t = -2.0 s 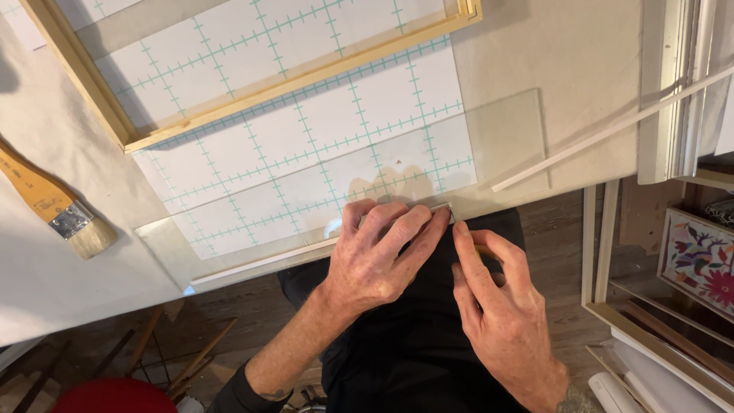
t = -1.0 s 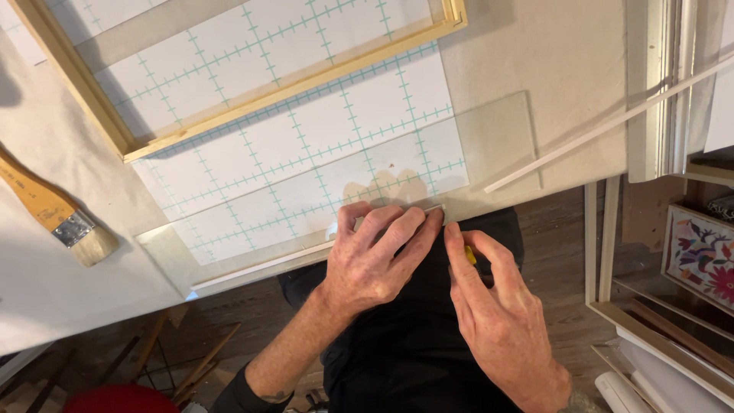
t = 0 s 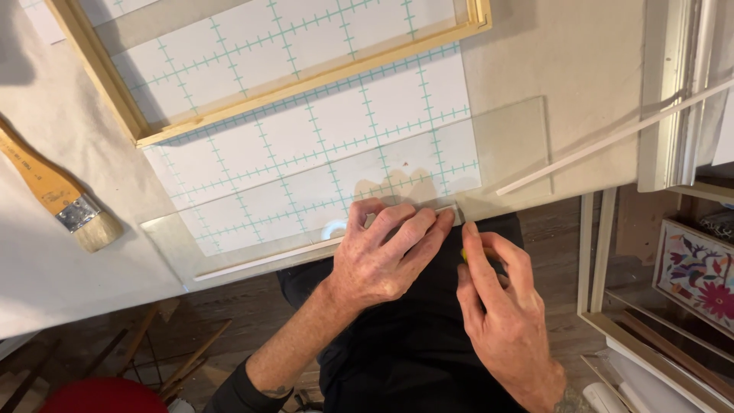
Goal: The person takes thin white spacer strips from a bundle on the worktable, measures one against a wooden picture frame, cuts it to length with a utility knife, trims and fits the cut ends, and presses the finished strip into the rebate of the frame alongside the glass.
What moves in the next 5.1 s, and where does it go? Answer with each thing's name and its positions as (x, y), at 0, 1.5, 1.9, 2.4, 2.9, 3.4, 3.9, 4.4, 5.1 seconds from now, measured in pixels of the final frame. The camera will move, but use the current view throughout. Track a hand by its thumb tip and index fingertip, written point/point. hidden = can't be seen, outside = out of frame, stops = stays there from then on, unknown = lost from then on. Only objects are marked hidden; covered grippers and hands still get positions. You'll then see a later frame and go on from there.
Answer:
thin white spacer strip: (325, 243) (326, 241) (324, 243) (328, 246) (321, 258) (288, 334) outside outside (303, 172)
yellow and black utility knife: (473, 257) (483, 255) (482, 253) (489, 258) (503, 247) (498, 266) (246, 325) (393, 333) (582, 128)
left hand: (435, 240)/(447, 214) (433, 241)/(448, 212) (432, 241)/(447, 213) (432, 246)/(448, 215) (427, 237)/(432, 221) (382, 314)/(380, 310) outside outside (340, 174)/(341, 125)
right hand: (465, 269)/(468, 230) (470, 275)/(464, 227) (466, 281)/(463, 227) (471, 278)/(466, 229) (470, 224)/(494, 187) (451, 248)/(475, 220) (244, 334)/(243, 324) (359, 334)/(358, 319) (482, 122)/(500, 95)

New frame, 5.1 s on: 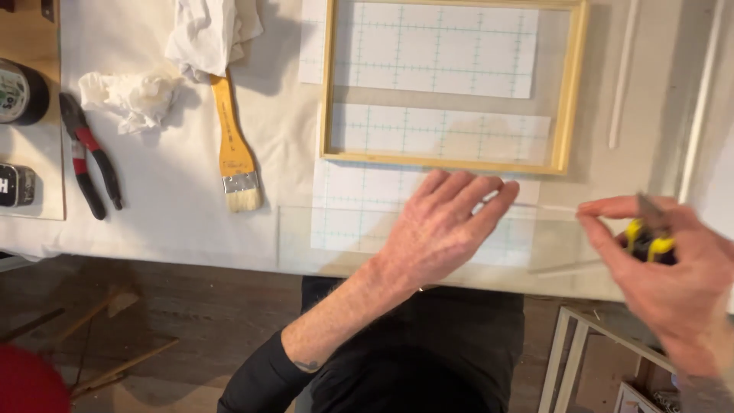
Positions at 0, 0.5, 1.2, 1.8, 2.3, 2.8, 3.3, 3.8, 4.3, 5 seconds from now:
thin white spacer strip: (459, 203) (486, 165) (462, 155) (473, 149) (485, 175) (417, 242) (434, 236) (433, 250) (437, 247) (439, 245)
yellow and black utility knife: (650, 242) (642, 212) (633, 181) (620, 181) (677, 227) (548, 308) (556, 329) (541, 313) (553, 308) (542, 304)
left hand: (490, 213)/(514, 185) (488, 166)/(506, 137) (483, 169)/(504, 146) (486, 164)/(508, 148) (499, 189)/(521, 172) (467, 282)/(488, 262) (499, 270)/(522, 253) (502, 277)/(525, 255) stops
right hand: (588, 219)/(605, 208) (609, 177)/(612, 177) (592, 172)/(608, 162) (585, 183)/(606, 169) (612, 206)/(631, 195) (531, 292)/(538, 281) (537, 334)/(565, 292) (528, 320)/(550, 283) (525, 311)/(539, 274) (522, 319)/(532, 279)

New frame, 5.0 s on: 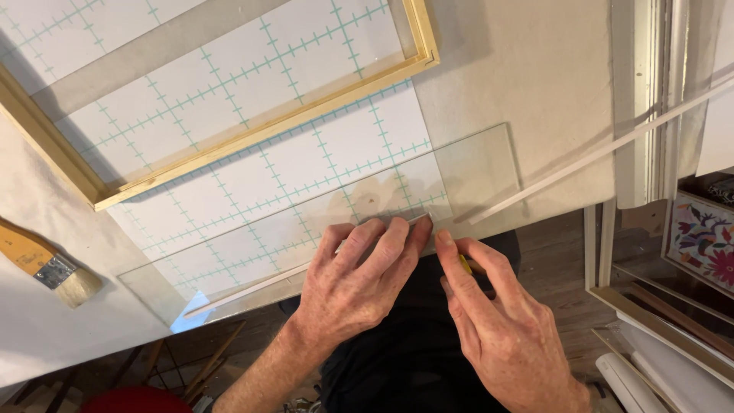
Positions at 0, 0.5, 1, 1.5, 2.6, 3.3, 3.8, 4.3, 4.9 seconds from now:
thin white spacer strip: (305, 267) (303, 267) (301, 267) (305, 261) (298, 282) (282, 301) (319, 364) outside outside
yellow and black utility knife: (467, 265) (467, 270) (472, 273) (486, 269) (480, 298) (512, 268) (524, 326) (575, 383) outside
left hand: (405, 246)/(421, 221) (400, 249)/(417, 220) (400, 250)/(417, 218) (404, 254)/(421, 220) (397, 256)/(409, 224) (376, 271)/(371, 262) (389, 341)/(381, 340) outside outside
right hand: (452, 291)/(443, 241) (452, 298)/(441, 244) (452, 296)/(447, 249) (455, 284)/(451, 233) (461, 303)/(465, 251) (459, 261)/(490, 229) (458, 308)/(477, 295) (498, 363)/(519, 346) (499, 409)/(522, 372)

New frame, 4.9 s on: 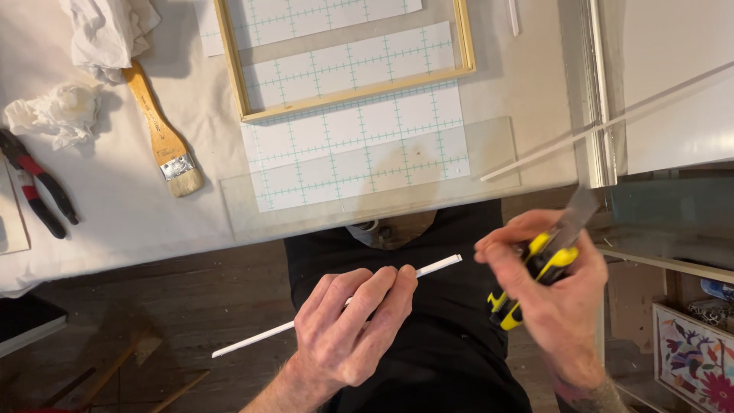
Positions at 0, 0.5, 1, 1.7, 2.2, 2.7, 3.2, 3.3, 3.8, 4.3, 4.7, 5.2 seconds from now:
thin white spacer strip: (344, 304) (345, 317) (341, 317) (331, 297) (367, 297) (429, 270) (327, 315) (353, 299) (414, 262) (412, 272) (406, 270) (386, 277)
yellow and black utility knife: (544, 263) (517, 268) (530, 258) (504, 270) (519, 264) (562, 257) (464, 274) (510, 261) (564, 242) (560, 256) (556, 257) (535, 260)
left hand: (407, 274)/(408, 269) (403, 309)/(409, 288) (401, 308)/(405, 288) (420, 285)/(408, 245) (361, 313)/(344, 306) (218, 327)/(213, 323) (381, 302)/(359, 307) (347, 312)/(329, 315) (264, 331)/(249, 304) (277, 334)/(263, 325) (270, 325)/(262, 323) (267, 321)/(259, 318)
right hand: (492, 250)/(511, 224) (473, 266)/(484, 237) (484, 260)/(496, 236) (445, 270)/(464, 253) (470, 271)/(488, 247) (551, 230)/(567, 217) (422, 282)/(436, 268) (462, 264)/(482, 247) (535, 239)/(569, 235) (562, 213)/(557, 212) (559, 217)/(557, 233) (534, 227)/(537, 231)

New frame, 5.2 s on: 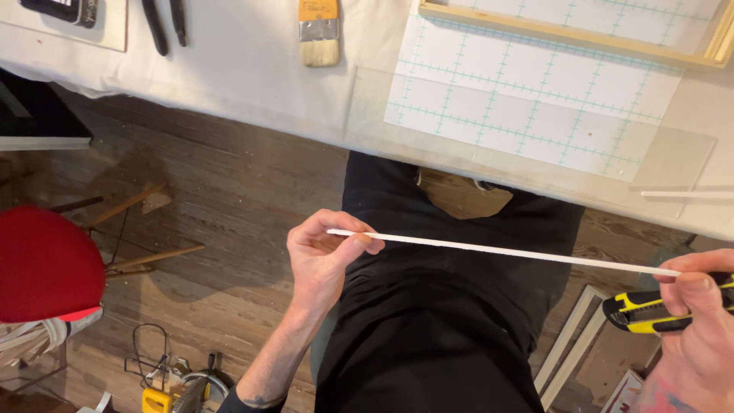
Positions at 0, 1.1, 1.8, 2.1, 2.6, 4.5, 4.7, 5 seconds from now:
thin white spacer strip: (502, 251) (475, 243) (466, 241) (407, 214) (512, 176) hidden (558, 139) (584, 82)
yellow and black utility knife: (665, 310) (633, 305) (640, 305) (696, 301) outside outside stops
left hand: (364, 235)/(358, 229) (457, 255)/(458, 239) (450, 251)/(456, 235) (420, 225)/(429, 216) (478, 210)/(495, 188) (436, 64)/(426, 53) (489, 47)/(490, 20) (484, 39)/(489, 8)
right hand: (691, 278)/(683, 283) (654, 275)/(653, 280) (640, 280)/(667, 277) (672, 268)/(677, 252) outside unknown

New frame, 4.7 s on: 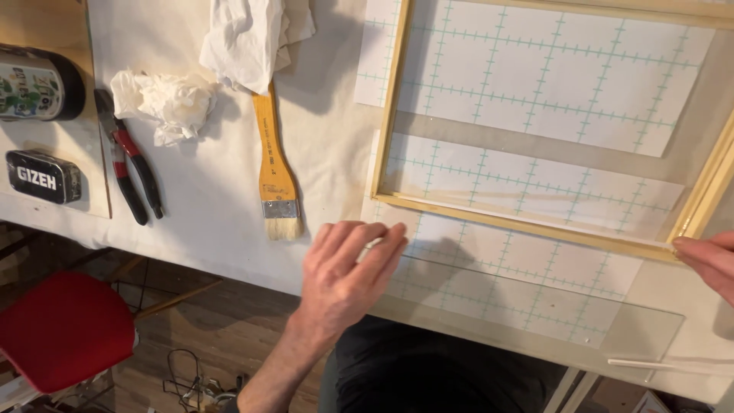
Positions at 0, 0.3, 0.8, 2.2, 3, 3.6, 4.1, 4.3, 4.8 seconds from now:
thin white spacer strip: (522, 218) (518, 224) (492, 222) (519, 228) (508, 222) (510, 221) (515, 217) (503, 219) (496, 221)
left hand: (402, 242)/(396, 226) (400, 224)/(397, 204) (381, 216)/(376, 200) (382, 212)/(385, 198) (369, 223)/(371, 194) (376, 215)/(377, 192) (389, 203)/(390, 188) (384, 212)/(383, 196) (377, 213)/(374, 199)
right hand: (693, 264)/(684, 241) (670, 266)/(658, 247) (632, 263)/(619, 238) (665, 285)/(676, 264) (663, 275)/(670, 246) (666, 275)/(671, 244) (651, 270)/(661, 248) (623, 271)/(640, 252) (500, 244)/(509, 225)

